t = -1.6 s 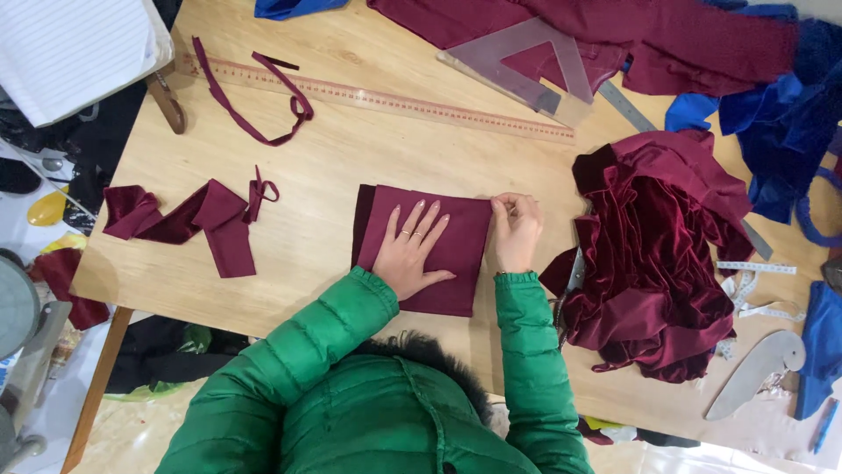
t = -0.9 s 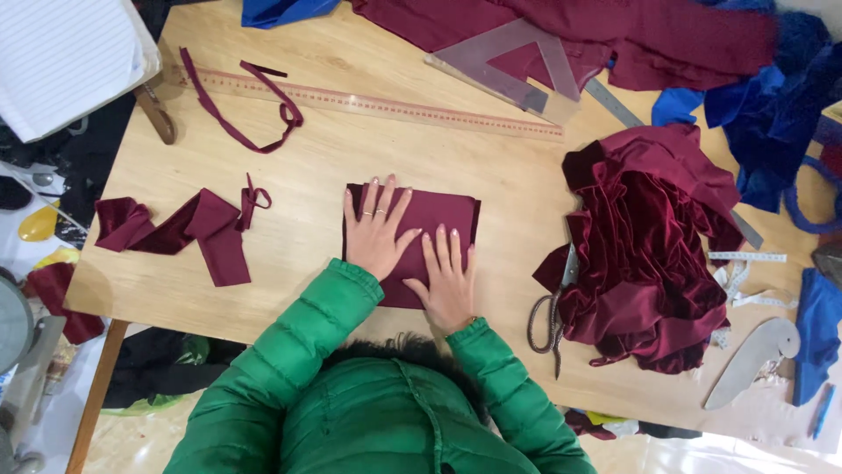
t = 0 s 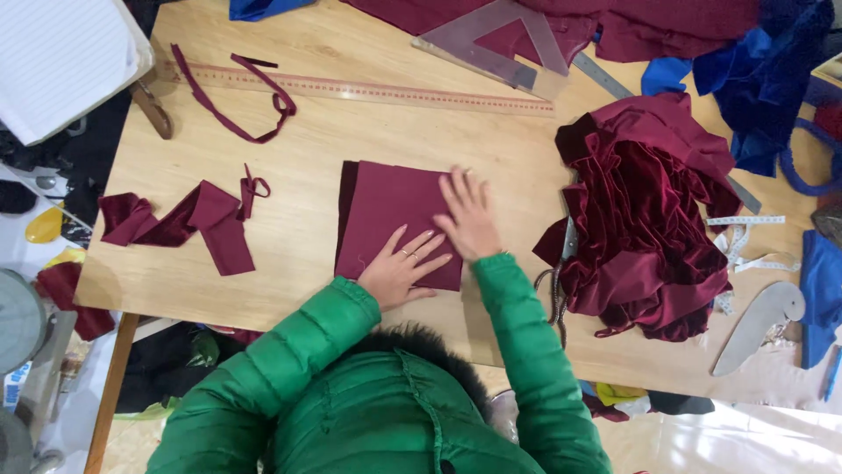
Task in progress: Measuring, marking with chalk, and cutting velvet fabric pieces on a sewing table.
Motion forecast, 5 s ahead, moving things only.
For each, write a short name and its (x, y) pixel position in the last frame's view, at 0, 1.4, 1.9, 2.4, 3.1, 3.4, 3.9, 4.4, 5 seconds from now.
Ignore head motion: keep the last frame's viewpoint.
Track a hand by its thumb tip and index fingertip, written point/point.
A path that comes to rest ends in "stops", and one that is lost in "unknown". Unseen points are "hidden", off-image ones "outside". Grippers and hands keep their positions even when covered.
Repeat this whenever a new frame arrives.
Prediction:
folded burgundy fabric square: (400, 226) (366, 207) stops
large tailor's scissors: (563, 266) (533, 282) (465, 335) (433, 334) (432, 329) (429, 326) (422, 300) (416, 296) (413, 277)
left hand: (438, 297)/(451, 256) (404, 275)/(419, 255) (419, 257)/(426, 251) (419, 258)/(423, 258) (418, 257)/(422, 259) (414, 256)/(420, 258) (417, 264)/(416, 264) stops
right hand: (433, 218)/(443, 177) (519, 330)/(542, 302) (490, 364)/(467, 334) (450, 358)/(431, 347) (439, 343)/(432, 321) (439, 339)/(428, 318) (435, 314)/(421, 300) (430, 307)/(413, 299) (425, 289)/(408, 288)

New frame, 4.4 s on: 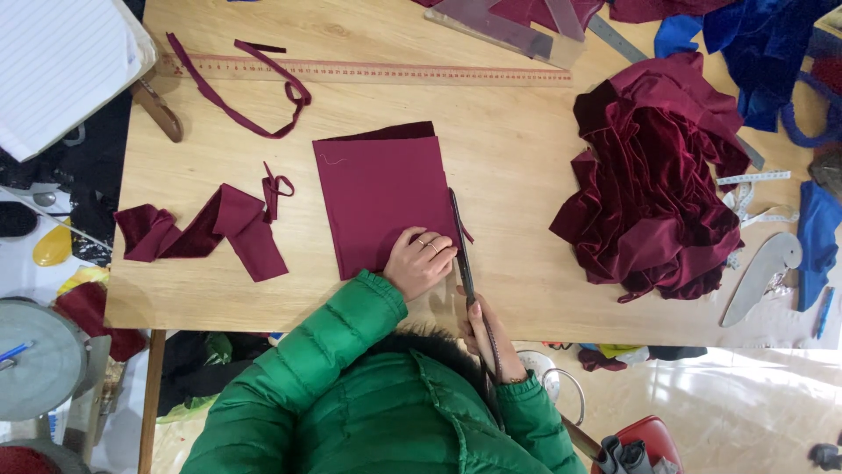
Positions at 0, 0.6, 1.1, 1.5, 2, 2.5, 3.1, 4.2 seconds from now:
folded burgundy fabric square: (384, 200) (384, 200) (384, 199) (384, 199) (384, 200) (418, 202) stops
large tailor's scissors: (470, 292) (463, 273) (461, 268) (463, 268) (523, 279) (546, 258) (566, 211) (564, 208)
left hand: (454, 254)/(450, 254) (456, 255)/(449, 257) (456, 254)/(448, 256) (456, 254)/(448, 256) (456, 260)/(452, 245) (422, 241)/(413, 196) (431, 227)/(409, 183) (442, 235)/(419, 195)
right hand: (476, 299)/(453, 290) (468, 281)/(446, 279) (464, 277)/(445, 280) (460, 276)/(447, 275) (510, 286)/(511, 284) (524, 272)/(548, 270) (557, 232)/(581, 200) (726, 209)/(737, 229)

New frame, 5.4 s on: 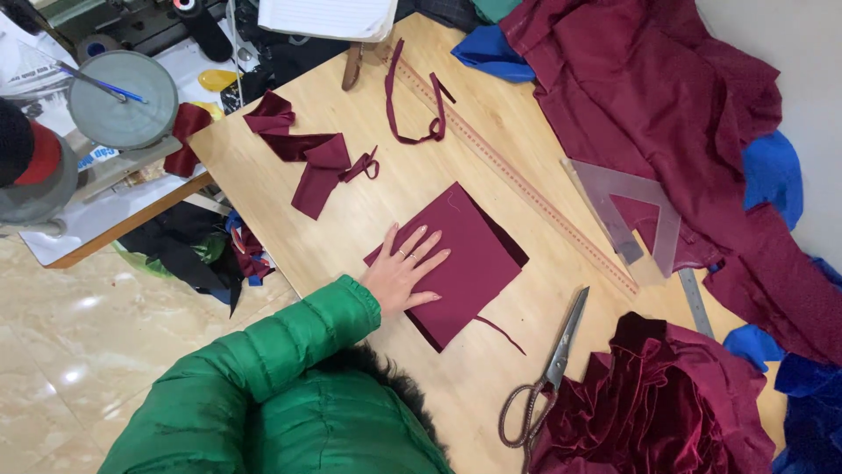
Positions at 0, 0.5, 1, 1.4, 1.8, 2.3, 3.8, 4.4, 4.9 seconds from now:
large tailor's scissors: (549, 378) (549, 378) (549, 378) (549, 378) (554, 363) (602, 383) (596, 380) stops
long clear ruler with red markings: (510, 175) (510, 175) (510, 175) (510, 175) (510, 175) (497, 163) (421, 211) (428, 207) (433, 217)
white tailor's chalk: hidden hidden outside (474, 317) (514, 352) (575, 373) (543, 375) (539, 356) (537, 359)
wide burgundy velvet strip: (303, 149) (303, 149) (267, 98) (259, 96) stops
long thin burgundy strip: (400, 138) (400, 138) (400, 138) (390, 128) (364, 65) (373, 75) stops
small looped burgundy scrap: (363, 166) (363, 166) (315, 98) (305, 92) stops
left hand: (441, 296)/(450, 251) (440, 296)/(449, 250) (343, 156)/(331, 112) (420, 196)/(439, 157) (383, 150)/(381, 99) (456, 147)/(459, 116) (392, 181)/(407, 165) (399, 180)/(418, 166) (406, 190)/(422, 180)

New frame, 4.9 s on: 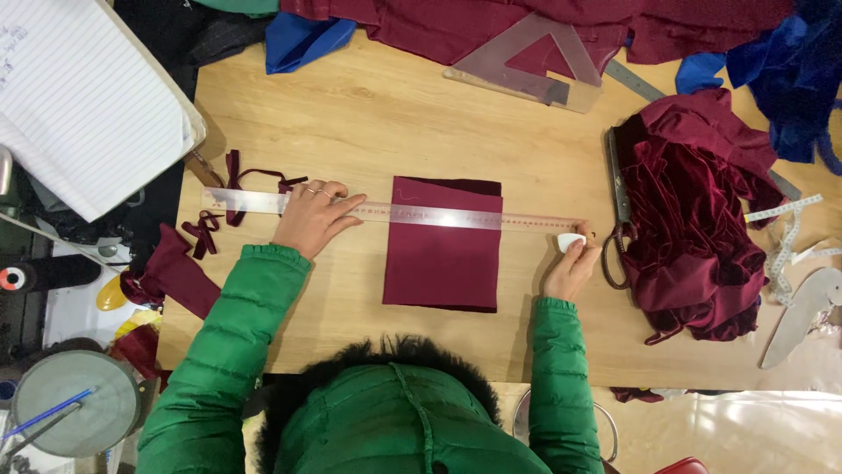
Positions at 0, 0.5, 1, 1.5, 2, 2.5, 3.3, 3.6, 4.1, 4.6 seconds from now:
long clear ruler with red markings: (397, 213) (402, 208) (404, 207) (411, 211) stops
white tailor's chalk: (570, 242) (577, 250) (582, 254) (580, 252) (579, 252) (551, 235) (409, 193) (469, 207) (518, 213) (403, 189)
left hand: (361, 221)/(363, 200) (371, 213)/(376, 193) (372, 210)/(375, 190) (376, 215)/(380, 195) (375, 213)/(380, 196) (441, 260)/(442, 222) (466, 267)/(451, 224) stops
right hand: (582, 239)/(578, 237) (588, 248)/(584, 248) (593, 253)/(589, 251) (590, 250)/(587, 251) (590, 250)/(588, 251) (553, 232)/(557, 233) (407, 195)/(412, 193) (468, 206)/(475, 205) (514, 214)/(516, 209) (397, 194)/(401, 192)

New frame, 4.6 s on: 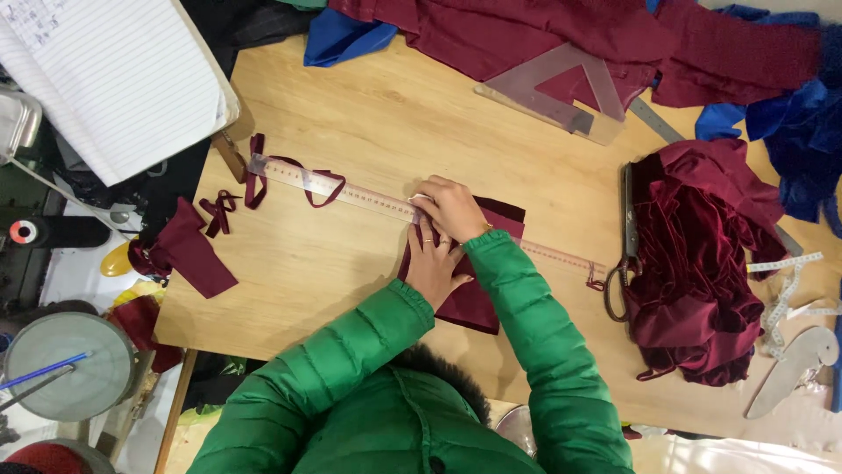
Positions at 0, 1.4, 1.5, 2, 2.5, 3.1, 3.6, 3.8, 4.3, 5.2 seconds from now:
folded burgundy fabric square: (464, 259) (464, 259) (464, 259) (464, 259) (464, 259) (448, 246) stops
long clear ruler with red markings: (425, 216) (425, 218) (426, 219) (420, 225) (454, 301) (500, 390) (491, 381) (493, 382) (496, 386) (496, 379)
white tailor's chalk: (420, 198) (544, 212) (550, 229) (541, 264) (486, 355) (497, 404) (490, 394) (495, 396) (528, 360) (504, 291)
left hand: (472, 278)/(464, 238) (495, 277)/(499, 245) (477, 261)/(477, 235) (404, 233)/(393, 205) (453, 313)/(461, 271) (445, 267)/(442, 236) (481, 293)/(489, 256) (482, 292)/(491, 255) (483, 277)/(489, 256) (483, 317)/(492, 288)
right hand: (413, 201)/(417, 200) (540, 215)/(545, 211) (548, 229)/(553, 227) (538, 266)/(542, 264) (483, 359)/(487, 353) (501, 408)/(496, 410) (494, 399)/(489, 401) (497, 401)/(494, 400) (522, 363)/(531, 360) (507, 292)/(507, 288)

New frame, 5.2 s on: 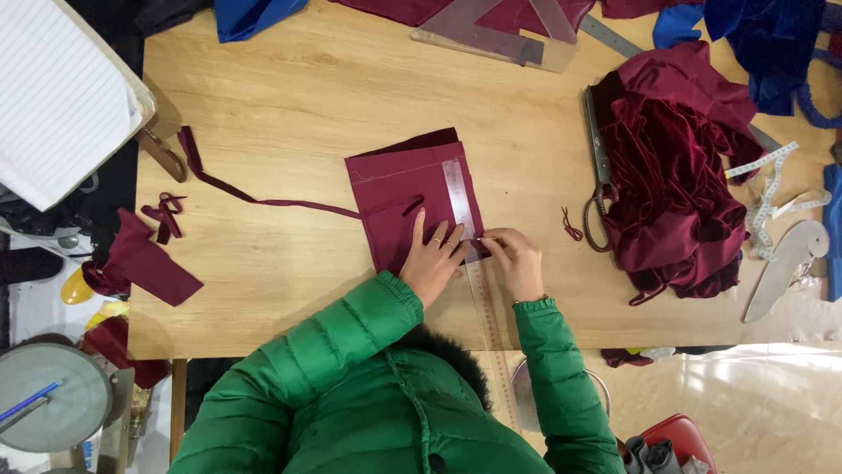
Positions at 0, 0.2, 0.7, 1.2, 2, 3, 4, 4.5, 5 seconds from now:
folded burgundy fabric square: (416, 204) (416, 204) (416, 204) (416, 204) (416, 204) (421, 174) (455, 173) stops
long clear ruler with red markings: (489, 329) (490, 329) (492, 331) (517, 340) (512, 252) (258, 167) (346, 239) (345, 242) (349, 246)
white tailor's chalk: (479, 240) (485, 263) (499, 318) (513, 369) (509, 313) (427, 236) (439, 242) (438, 243) (413, 190)
long thin burgundy strip: (274, 201) (274, 201) (274, 201) (271, 200) (202, 179) stops
left hand: (465, 272)/(470, 241) (463, 272)/(469, 242) (461, 272)/(466, 239) (405, 219)/(392, 196) (397, 248)/(378, 201) (166, 73)/(206, 82) (356, 223)/(364, 198) (355, 230)/(363, 203) (360, 230)/(361, 210)
right hand: (482, 240)/(481, 237) (485, 241)/(485, 237) (520, 346)/(515, 351) (520, 361)/(512, 365) (521, 303)/(511, 305) (426, 226)/(427, 227) (438, 232)/(437, 234) (437, 231)/(435, 234) (414, 191)/(414, 182)

